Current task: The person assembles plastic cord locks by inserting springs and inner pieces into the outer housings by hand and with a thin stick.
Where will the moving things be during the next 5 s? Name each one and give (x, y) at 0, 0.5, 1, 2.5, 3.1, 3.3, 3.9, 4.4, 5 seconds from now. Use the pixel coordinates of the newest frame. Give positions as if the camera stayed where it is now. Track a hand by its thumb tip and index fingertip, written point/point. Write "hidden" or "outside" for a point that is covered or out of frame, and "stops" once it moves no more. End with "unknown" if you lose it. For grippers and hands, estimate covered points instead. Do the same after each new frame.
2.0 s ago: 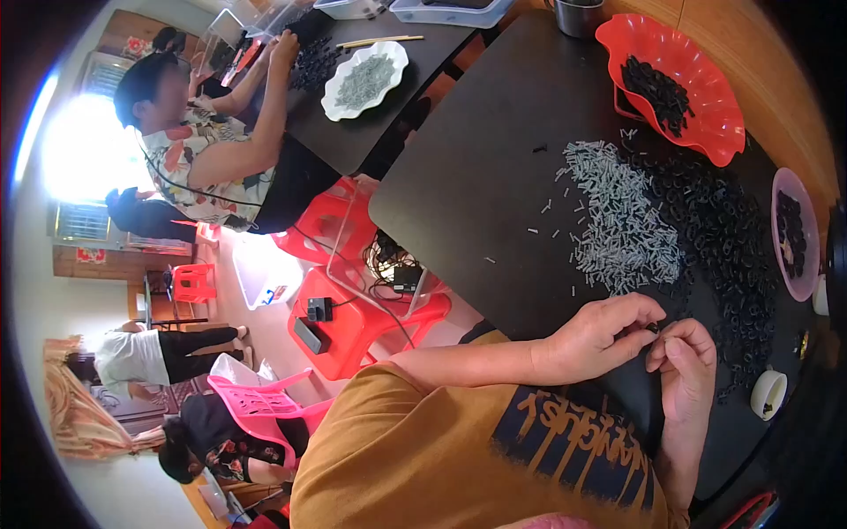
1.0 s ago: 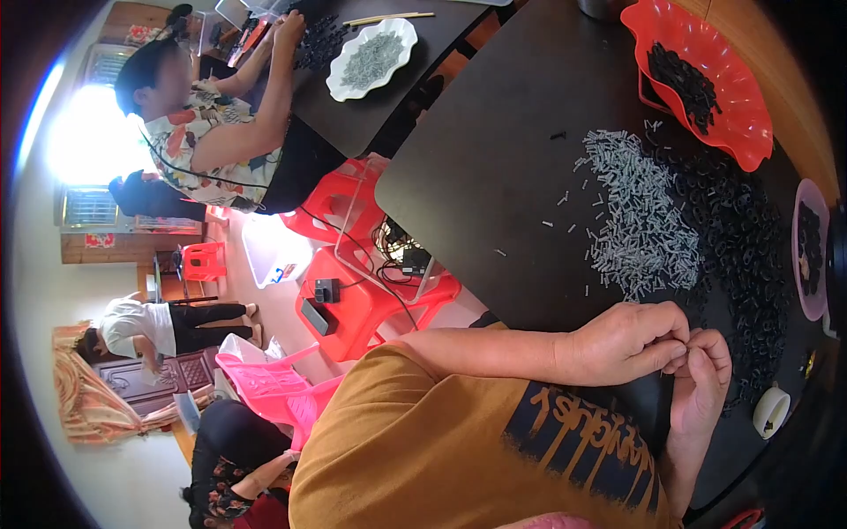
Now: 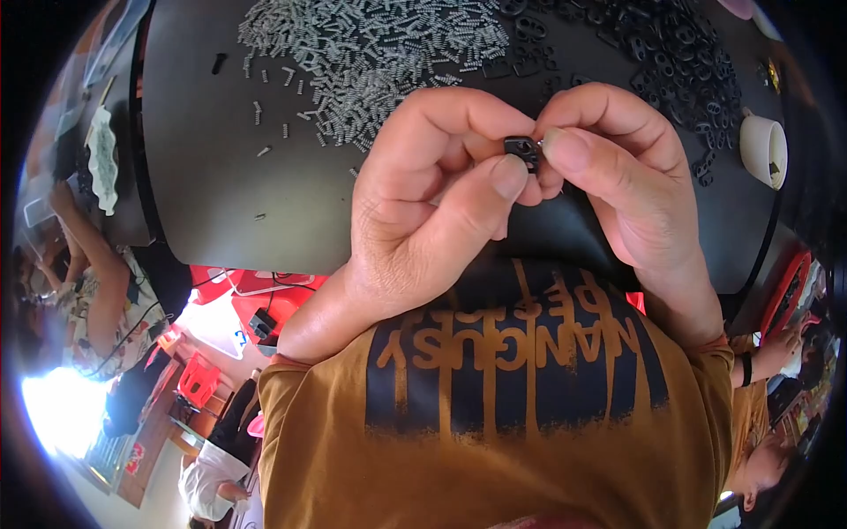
black cord lock inner piece: (521, 151) (511, 150) (510, 145) (456, 145) (449, 145) (448, 143) (434, 139) (441, 138) (536, 167)
small metal spring: (540, 143) (531, 148) (527, 148) (483, 146) (476, 145) (470, 143) (454, 138) (463, 137) (567, 175)
left hand: (508, 163)/(512, 116) (501, 162)/(498, 118) (503, 163)/(496, 119) (449, 155)/(445, 127) (439, 156)/(433, 124) (435, 155)/(428, 120) (426, 152)/(418, 122) (433, 152)/(421, 116) (524, 185)/(517, 132)
right hand: (568, 145)/(540, 135) (561, 151)/(534, 140) (548, 163)/(534, 142) (556, 62)/(565, 48) (548, 88)/(556, 76) (589, 61)/(586, 47) (593, 51)/(587, 28) (536, 11)/(544, 4) (616, 154)/(556, 96)

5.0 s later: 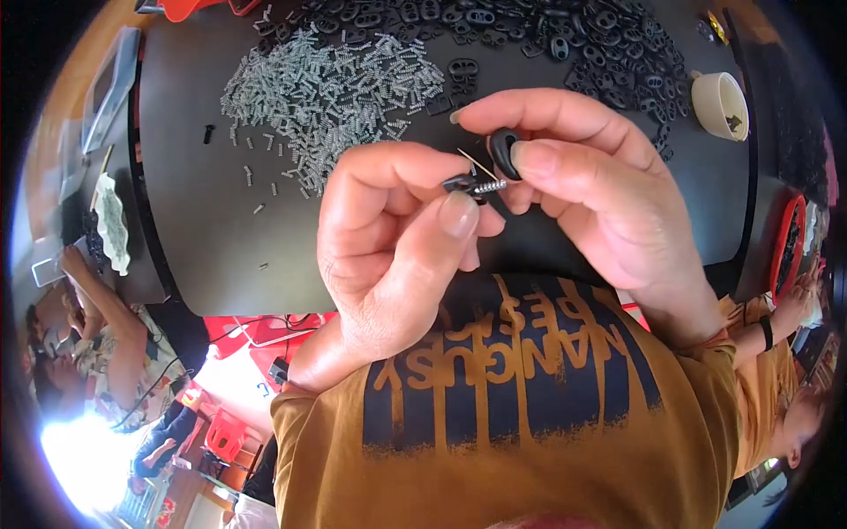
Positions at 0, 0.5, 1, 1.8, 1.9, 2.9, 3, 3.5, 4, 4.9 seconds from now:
black cord lock inner piece: (462, 186) (540, 210) (600, 200) (612, 190) (610, 188) (607, 230) (609, 226) (616, 213) (612, 218) (619, 221)
small metal spring: (490, 186) (564, 209) (615, 199) (626, 191) (624, 189) (618, 207) (617, 206) (621, 204) (625, 202) (624, 197)
black oval cord lock housing: (504, 153) (590, 184) (650, 202) (659, 200) (650, 195) (645, 194) (642, 200) (644, 205) (624, 199) (623, 198)
left hand: (454, 203)/(441, 161) (530, 229)/(521, 178) (601, 211)/(591, 165) (608, 204)/(609, 168) (609, 206)/(606, 170) (581, 228)/(622, 212) (582, 226)/(623, 213) (596, 228)/(617, 194) (599, 224)/(591, 169) (605, 235)/(607, 172)
right hand: (529, 157)/(474, 122) (628, 187)/(599, 168) (680, 209)/(659, 188) (673, 233)/(663, 184) (669, 217)/(653, 172) (671, 210)/(649, 173) (668, 218)/(648, 181) (660, 225)/(653, 193) (642, 228)/(633, 192) (626, 243)/(628, 178)

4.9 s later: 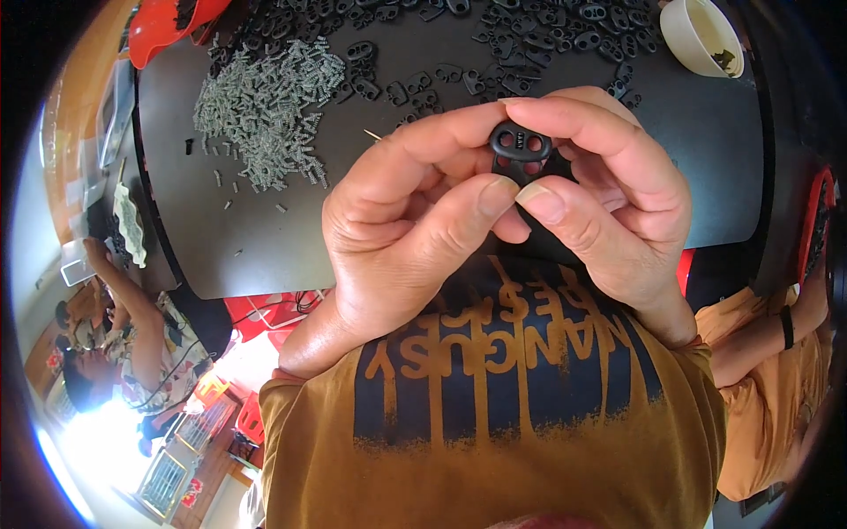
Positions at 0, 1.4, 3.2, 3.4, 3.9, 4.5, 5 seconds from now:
black cord lock inner piece: (517, 171) outside hidden hidden hidden hidden hidden
black oval cord lock housing: (520, 142) outside hidden hidden hidden hidden hidden
left hand: (498, 191)/(495, 114) outside (306, 128)/(304, 114) (328, 120)/(324, 103) (308, 131)/(302, 116) (378, 158)/(368, 154) (428, 202)/(425, 184)
right hand: (538, 200)/(517, 114) (512, 174)/(499, 123) (462, 247)/(444, 232) (456, 244)/(441, 230) (454, 244)/(436, 231) (461, 242)/(443, 229) (470, 207)/(455, 204)

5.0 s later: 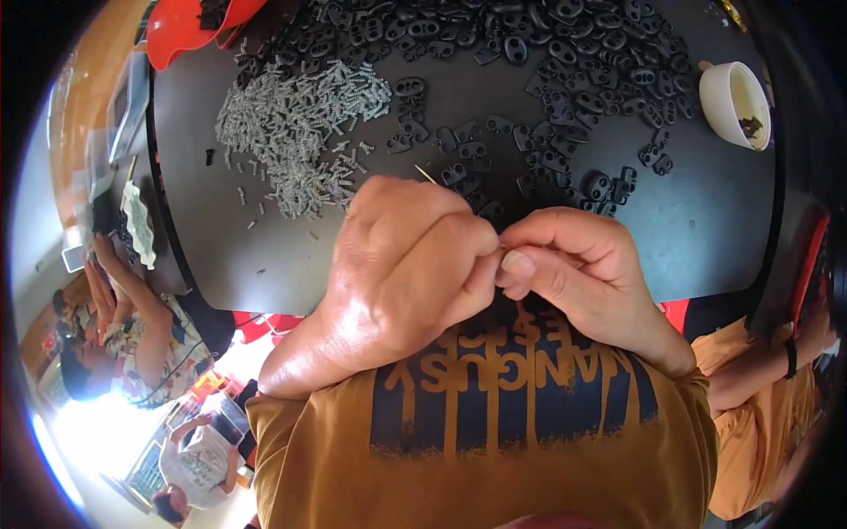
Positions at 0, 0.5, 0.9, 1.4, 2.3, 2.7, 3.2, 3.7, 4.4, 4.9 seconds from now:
small metal spring: hidden (503, 276) (501, 280) (503, 287) (555, 217) (544, 202) (559, 288) (581, 250) (612, 188) (597, 184)
black oval cord lock housing: (409, 87) (409, 87) (409, 87) (409, 87) (484, 96) (550, 186) (481, 68) (475, 65) (467, 60) (467, 60)
left hand: (474, 252)/(477, 241) (434, 223)/(450, 200) (395, 92)/(412, 75) (403, 121)/(410, 102) (482, 119)/(480, 77) (526, 191)/(528, 134) (465, 76)/(472, 52) (567, 151)/(579, 134) (587, 170)/(589, 134) (592, 188)/(592, 145)
right hand: (516, 265)/(501, 258) (518, 280)/(509, 272) (515, 283)/(510, 277) (518, 288)/(515, 286) (581, 238)/(572, 222) (587, 237)/(574, 221) (574, 291)/(580, 290) unknown

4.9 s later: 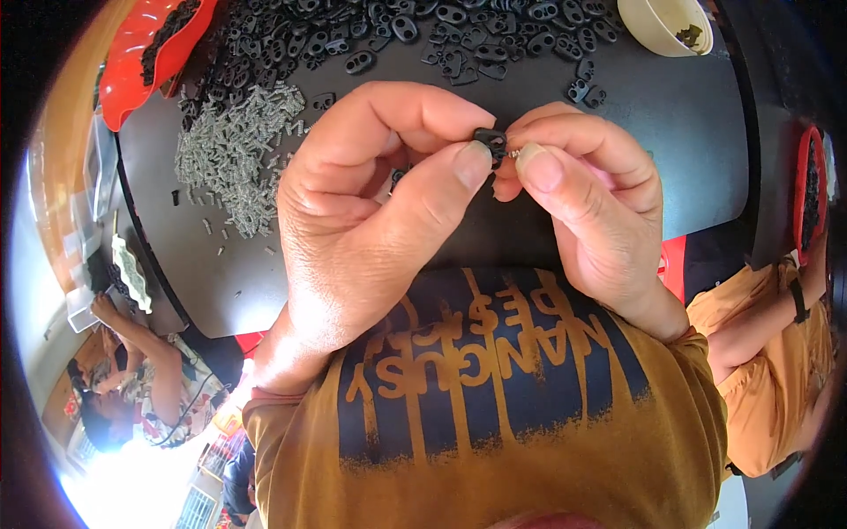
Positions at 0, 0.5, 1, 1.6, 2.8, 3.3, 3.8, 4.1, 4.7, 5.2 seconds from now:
small metal spring: (513, 153) (476, 180) (442, 204) (312, 192) (385, 170) (375, 173) (342, 204) (354, 216) (381, 192) (373, 190)
black oval cord lock housing: (359, 62) (359, 62) (359, 62) (339, 81) hidden hidden (331, 204) (337, 197) (346, 198) (314, 216)
black cord lock inner piece: (488, 144) (498, 151) (420, 200) (296, 192) (355, 170) (350, 173) (324, 205) (336, 219) (366, 196) (360, 193)
left hand: (473, 160)/(468, 115) (479, 173)/(475, 132) (411, 221)/(406, 197) (282, 207)/(288, 168) (340, 195)/(344, 131) (334, 191)/(332, 144) (313, 220)/(304, 182) (323, 230)/(317, 199) (352, 210)/(345, 186) (348, 204)/(339, 176)
right hand: (542, 167)/(514, 149) (532, 175)/(514, 154) (453, 226)/(442, 198) (379, 69)/(360, 55) (399, 216)/(399, 184) (403, 196)/(395, 174) (418, 194)/(384, 157) (428, 181)/(392, 143) (427, 190)/(393, 130) (405, 202)/(375, 158)

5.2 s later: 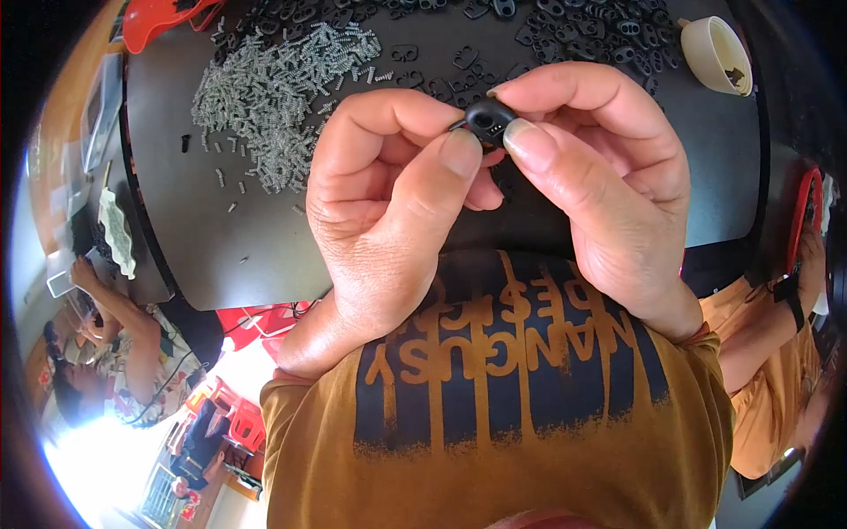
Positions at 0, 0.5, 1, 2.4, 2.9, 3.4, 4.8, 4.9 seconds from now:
small metal spring: (495, 130) (487, 128) (501, 129) (497, 124) (497, 147) hidden hidden hidden
black oval cord lock housing: (491, 120) (500, 106) (494, 122) (497, 124) (497, 151) (489, 129) hidden hidden
black cord lock inner piece: (468, 134) (478, 132) (485, 146) (499, 152) (499, 169) (486, 143) hidden hidden
left hand: (452, 143)/(446, 112) (455, 150)/(451, 114) (480, 168)/(454, 81) (484, 198)/(468, 90) (487, 225)/(470, 136) (459, 177)/(457, 114) (381, 68)/(390, 50) (386, 71)/(393, 50)
right hand: (539, 146)/(514, 95) (540, 134)/(518, 88) (539, 140)/(516, 109) (521, 186)/(491, 93) (524, 185)/(489, 120) (500, 176)/(496, 86) (474, 267)/(461, 243) (476, 266)/(463, 243)

